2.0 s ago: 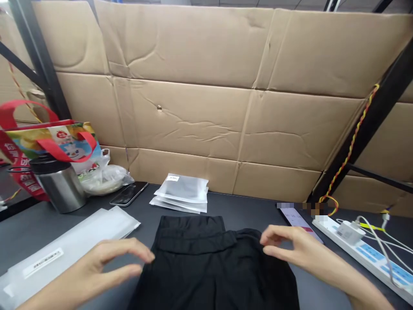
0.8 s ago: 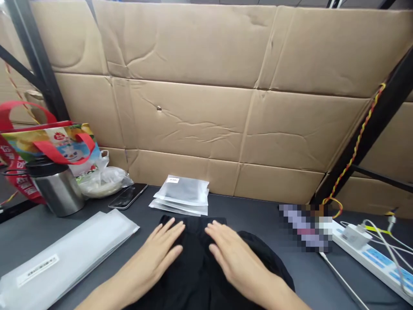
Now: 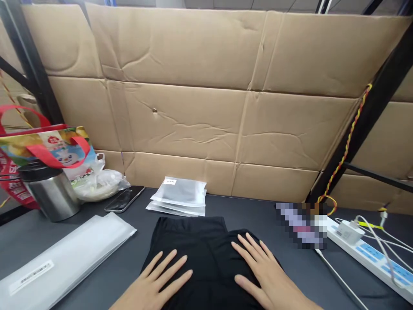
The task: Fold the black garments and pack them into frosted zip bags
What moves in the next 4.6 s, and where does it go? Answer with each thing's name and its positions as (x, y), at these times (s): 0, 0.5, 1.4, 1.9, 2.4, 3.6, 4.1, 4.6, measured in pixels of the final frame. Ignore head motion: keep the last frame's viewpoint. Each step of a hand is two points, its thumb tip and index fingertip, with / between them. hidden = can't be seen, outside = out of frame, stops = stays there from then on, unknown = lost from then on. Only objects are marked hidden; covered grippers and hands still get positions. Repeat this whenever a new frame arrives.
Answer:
frosted zip bag: (181, 191) (181, 191) (193, 233) (200, 250) (198, 242) (184, 213) (141, 228) (50, 259)
black garment: hidden hidden hidden hidden hidden (198, 248) (196, 262) (201, 267)
left hand: outside/(195, 275) (170, 308)/(185, 273) (162, 231)/(166, 225) (176, 240)/(178, 246) (164, 231)/(165, 232) (153, 213)/(169, 203) unknown
right hand: (238, 279)/(232, 245) (224, 236)/(223, 220) (222, 207)/(219, 210) (187, 237)/(183, 238) (241, 214)/(237, 207) (219, 267)/(202, 263) (204, 300)/(195, 267) (210, 289)/(200, 264)

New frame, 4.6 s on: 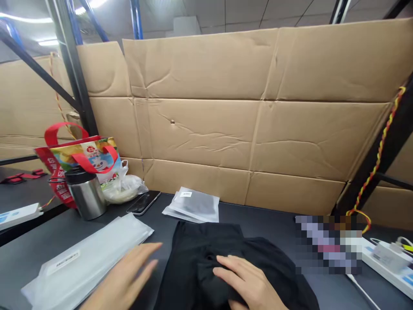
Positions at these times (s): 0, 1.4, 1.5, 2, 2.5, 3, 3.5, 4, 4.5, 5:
frosted zip bag: (195, 205) (195, 205) (195, 205) (195, 205) (195, 205) (195, 205) (195, 205) (197, 204) (230, 232) (231, 241)
black garment: (216, 276) (212, 255) (222, 256) (221, 266) (218, 274) (213, 263) (221, 270) stops
right hand: (226, 300)/(216, 273) (256, 245)/(248, 239) (285, 239)/(279, 227) (276, 240)/(272, 243) (259, 253)/(255, 246) (248, 226)/(241, 221) (253, 258)/(263, 235) (244, 268)/(246, 243) (258, 242)/(268, 216) (220, 265)/(210, 260)

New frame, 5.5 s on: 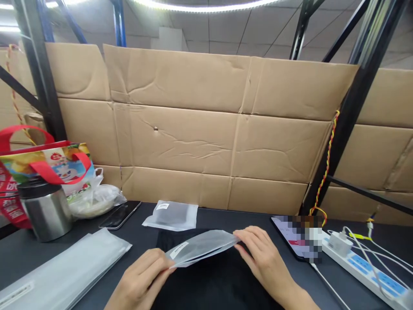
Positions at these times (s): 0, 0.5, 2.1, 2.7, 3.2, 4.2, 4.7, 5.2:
frosted zip bag: (203, 246) (204, 251) hidden (78, 266) stops
black garment: hidden (208, 263) (198, 287) (206, 278) (192, 259) (214, 278) (196, 264) (202, 253)
left hand: (169, 270)/(174, 273) (176, 275)/(183, 280) unknown
right hand: (241, 245)/(234, 239) (218, 272)/(209, 261) (212, 296)/(198, 292) (210, 292)/(208, 264) (228, 264)/(226, 243) (291, 290)/(287, 287) (227, 247)/(226, 252) (218, 241)/(211, 234)

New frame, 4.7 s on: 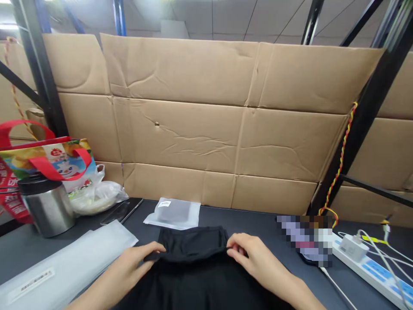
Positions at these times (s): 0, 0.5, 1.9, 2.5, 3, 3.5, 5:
frosted zip bag: (174, 213) (174, 213) hidden (213, 240) (213, 241) (208, 243) (189, 220)
black garment: (197, 280) (204, 265) (225, 282) stops
left hand: (152, 258)/(164, 252) (176, 245)/(181, 228) unknown
right hand: (231, 250)/(230, 255) (221, 242)/(214, 235) (223, 264)/(218, 243) (235, 245)/(222, 241) (208, 262)/(197, 266) (246, 238)/(239, 235) outside/(216, 302)

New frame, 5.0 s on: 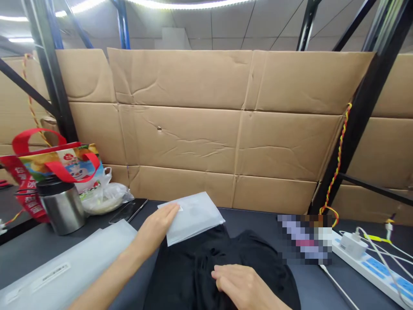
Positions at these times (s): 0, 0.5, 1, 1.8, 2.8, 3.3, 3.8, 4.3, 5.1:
frosted zip bag: (191, 217) (161, 227) (108, 243) stops
black garment: (210, 277) (209, 285) (219, 277) (205, 257) (211, 269) (207, 281) (199, 261) (211, 266) (215, 266)
right hand: (212, 309)/(217, 292) (219, 307)/(209, 278) (241, 254)/(233, 252) (251, 259)/(245, 240) (260, 245)/(257, 247) (244, 257)/(238, 247) (226, 213)/(224, 217) (234, 270)/(236, 242) (257, 242)/(253, 234)

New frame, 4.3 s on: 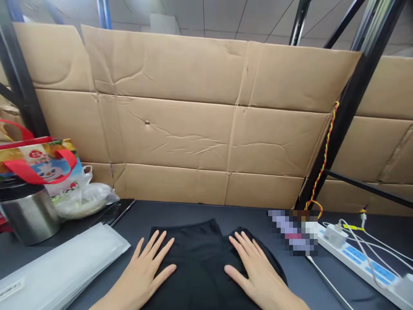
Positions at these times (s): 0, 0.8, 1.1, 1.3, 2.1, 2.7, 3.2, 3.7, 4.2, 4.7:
black garment: (203, 267) (207, 267) (209, 266) (217, 260) (207, 259) (210, 258) (209, 260) stops
left hand: (173, 265)/(176, 239) outside outside (215, 293)/(234, 269) (155, 236)/(157, 221) (157, 234)/(156, 231) stops
right hand: (227, 269)/(229, 240) (250, 239)/(246, 231) (245, 239)/(240, 233) (240, 238)/(239, 226) (245, 235)/(239, 226) stops

